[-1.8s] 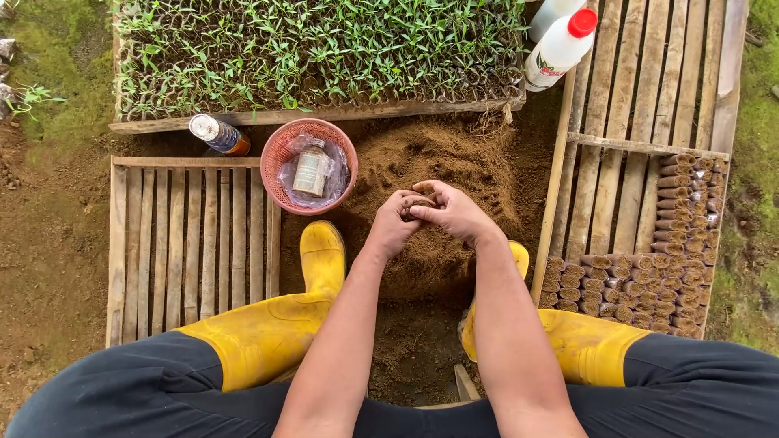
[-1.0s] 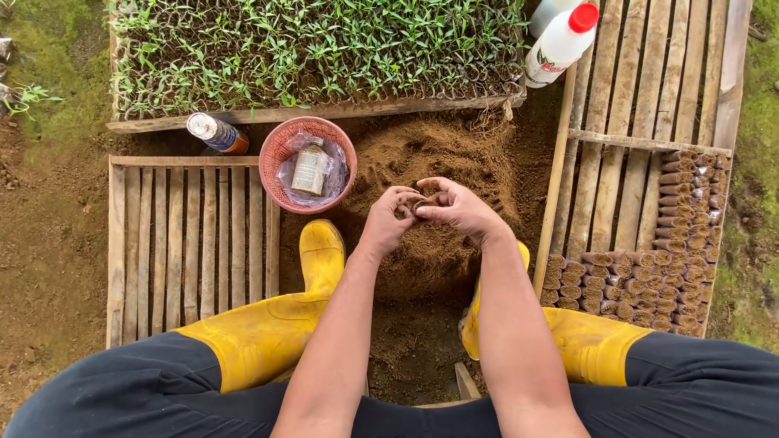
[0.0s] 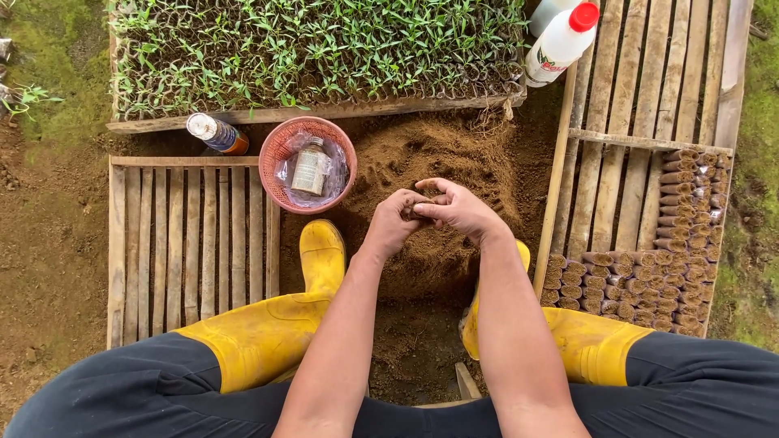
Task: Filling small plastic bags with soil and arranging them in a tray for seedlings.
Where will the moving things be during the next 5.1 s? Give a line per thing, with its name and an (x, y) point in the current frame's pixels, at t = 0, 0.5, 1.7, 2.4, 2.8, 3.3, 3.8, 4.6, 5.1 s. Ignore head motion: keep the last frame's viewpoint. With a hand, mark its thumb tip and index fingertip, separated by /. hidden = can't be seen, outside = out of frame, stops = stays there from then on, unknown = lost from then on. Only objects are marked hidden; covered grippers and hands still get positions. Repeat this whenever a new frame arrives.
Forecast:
left hand: (432, 221)/(432, 202) (417, 218)/(424, 201) (411, 211)/(412, 192) (414, 213)/(413, 196) (422, 214)/(423, 195) stops
right hand: (411, 210)/(414, 185) (433, 177)/(425, 184) (432, 198)/(427, 207) (416, 207)/(408, 199) (424, 206)/(411, 203) (417, 200)/(425, 174) (415, 198)/(414, 179) (426, 178)/(423, 193) (418, 208)/(422, 174)

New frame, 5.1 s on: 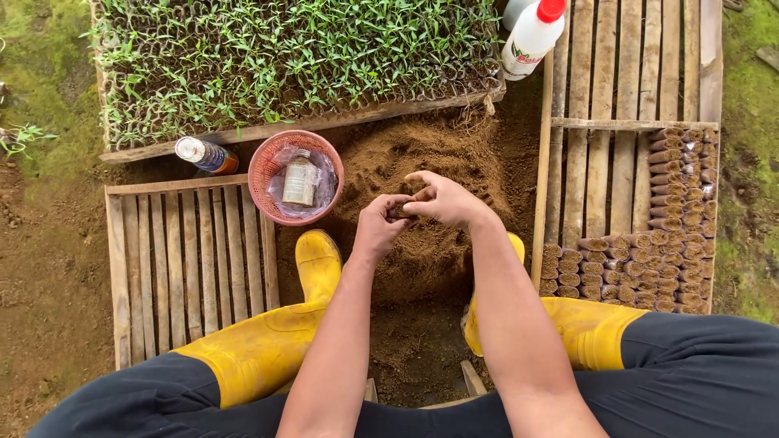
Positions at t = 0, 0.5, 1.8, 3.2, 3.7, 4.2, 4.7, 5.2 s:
small plastic seedling bag: (398, 212) (401, 205) (528, 165) (648, 176) (662, 206) (647, 223) (648, 229) (655, 229)
left hand: (410, 222)/(411, 198) (411, 212)/(412, 191) (518, 179)/(531, 157) (606, 197)/(616, 171) (633, 202)/(633, 192) (635, 227)/(645, 211) (629, 237)/(640, 222) (640, 235)/(650, 220)
right hand: (404, 212)/(406, 178) (413, 202)/(402, 178) (559, 155)/(551, 151) (666, 180)/(662, 179) (675, 209)/(673, 208) (665, 222)/(661, 223) (658, 229)/(658, 231) (669, 228)/(666, 227)

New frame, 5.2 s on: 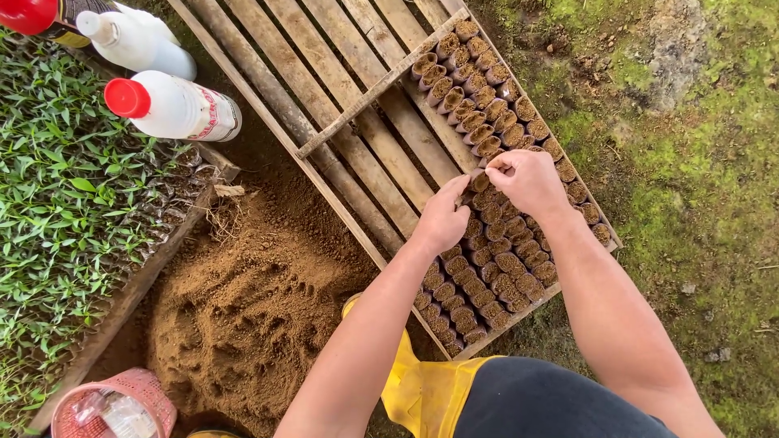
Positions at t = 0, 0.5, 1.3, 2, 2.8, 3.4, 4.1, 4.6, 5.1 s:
small plastic seedling bag: hidden hidden hidden hidden hidden hidden (98, 426) outside outside
left hand: (464, 207)/(468, 174) (460, 210)/(470, 174) (458, 213)/(469, 180) (287, 245)/(309, 256) outside (103, 430)/(116, 428) (90, 434)/(94, 427) outside outside
right hand: (488, 173)/(486, 173) (492, 173)/(488, 168) (477, 175)/(471, 171) (359, 228)/(369, 222) outside (115, 412)/(112, 413) (109, 415)/(81, 411) outside outside

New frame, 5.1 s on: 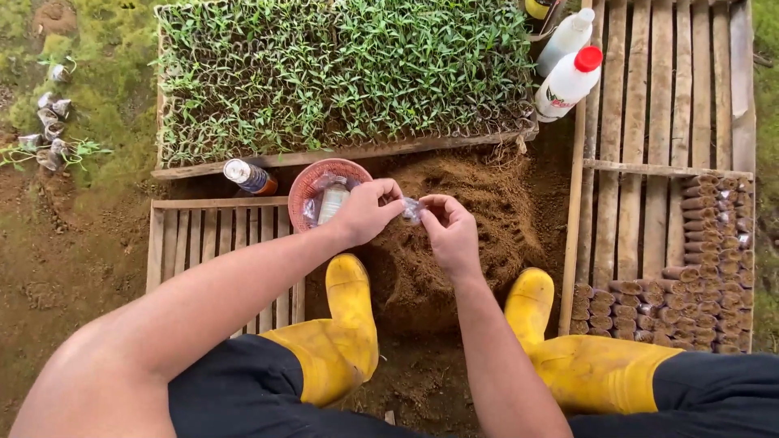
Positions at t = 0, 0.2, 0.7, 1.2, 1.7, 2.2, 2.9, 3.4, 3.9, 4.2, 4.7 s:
small plastic seedling bag: (410, 209) (417, 205) (422, 188) (431, 178) (429, 180) (428, 183) (424, 183) (426, 185) (425, 191) (421, 197) hidden
left hand: (403, 203)/(403, 207) (411, 197)/(411, 198) (418, 180)/(418, 182) (434, 180)/(433, 179) (427, 177)/(427, 177) (416, 184)/(425, 178) (420, 190)/(418, 188) (423, 189)/(417, 188) (425, 203)/(424, 202) (427, 209)/(424, 202) (412, 222)/(411, 225)
right hand: (422, 214)/(421, 204) (425, 210)/(425, 195) (432, 188)/(435, 176) (431, 191)/(431, 189) (427, 194)/(427, 194) (426, 193)/(426, 194) (418, 195)/(423, 192) (420, 189)/(425, 191) (444, 188)/(432, 183) (431, 192)/(433, 180) (431, 219)/(430, 205)

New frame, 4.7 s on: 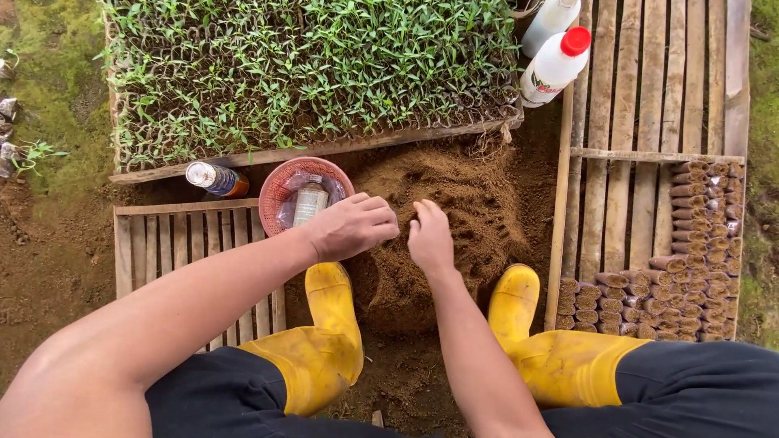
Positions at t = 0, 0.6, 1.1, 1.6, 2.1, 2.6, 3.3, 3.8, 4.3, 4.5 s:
small plastic seedling bag: hidden hidden (405, 219) (411, 223) (419, 223) (427, 224) (425, 244) stops
left hand: (391, 231)/(390, 233) (401, 237)/(395, 240) (386, 230)/(395, 234) (394, 233)/(398, 235) (397, 237)/(398, 235) (389, 221)/(394, 216) (405, 217)/(422, 215) (406, 213)/(444, 218) (403, 204)/(449, 223) (405, 206)/(448, 225)
right hand: (414, 220)/(413, 204) (428, 243)/(420, 233) (418, 229)/(407, 218) (422, 222)/(410, 213) (411, 222)/(401, 230) (438, 221)/(424, 216) (420, 245)/(423, 239) (428, 246)/(429, 226) stops

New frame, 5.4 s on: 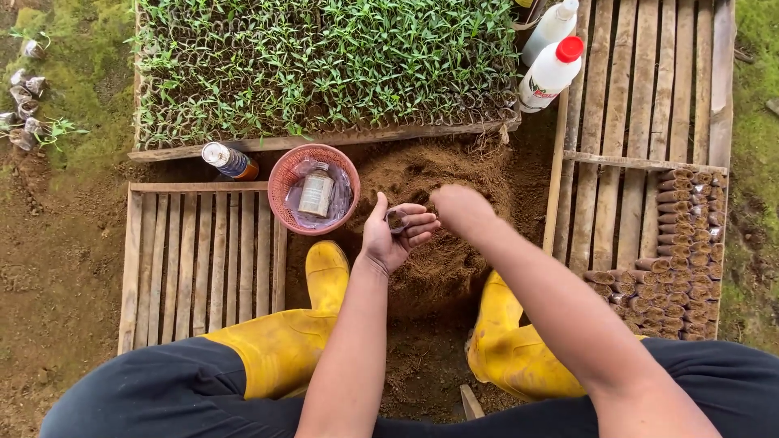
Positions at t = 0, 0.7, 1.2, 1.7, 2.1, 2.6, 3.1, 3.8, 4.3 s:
small plastic seedling bag: (396, 221) (395, 225) (400, 230) (405, 230) (405, 230) (406, 230) (406, 230) (411, 232) (417, 228)
left hand: (376, 193)/(424, 211) (373, 200)/(419, 214) (378, 207)/(417, 216) (385, 208)/(414, 213) (386, 207)/(414, 214) (388, 206)/(427, 220) (386, 205)/(418, 215) (397, 204)/(426, 217) (391, 200)/(423, 199)
right hand: (442, 209)/(441, 214) (439, 238)/(434, 234) (405, 228)/(398, 217) (410, 224)/(401, 223) (411, 222)/(402, 226) (438, 208)/(434, 213) (417, 236)/(409, 232) (416, 232)/(414, 217) (420, 234)/(419, 228)

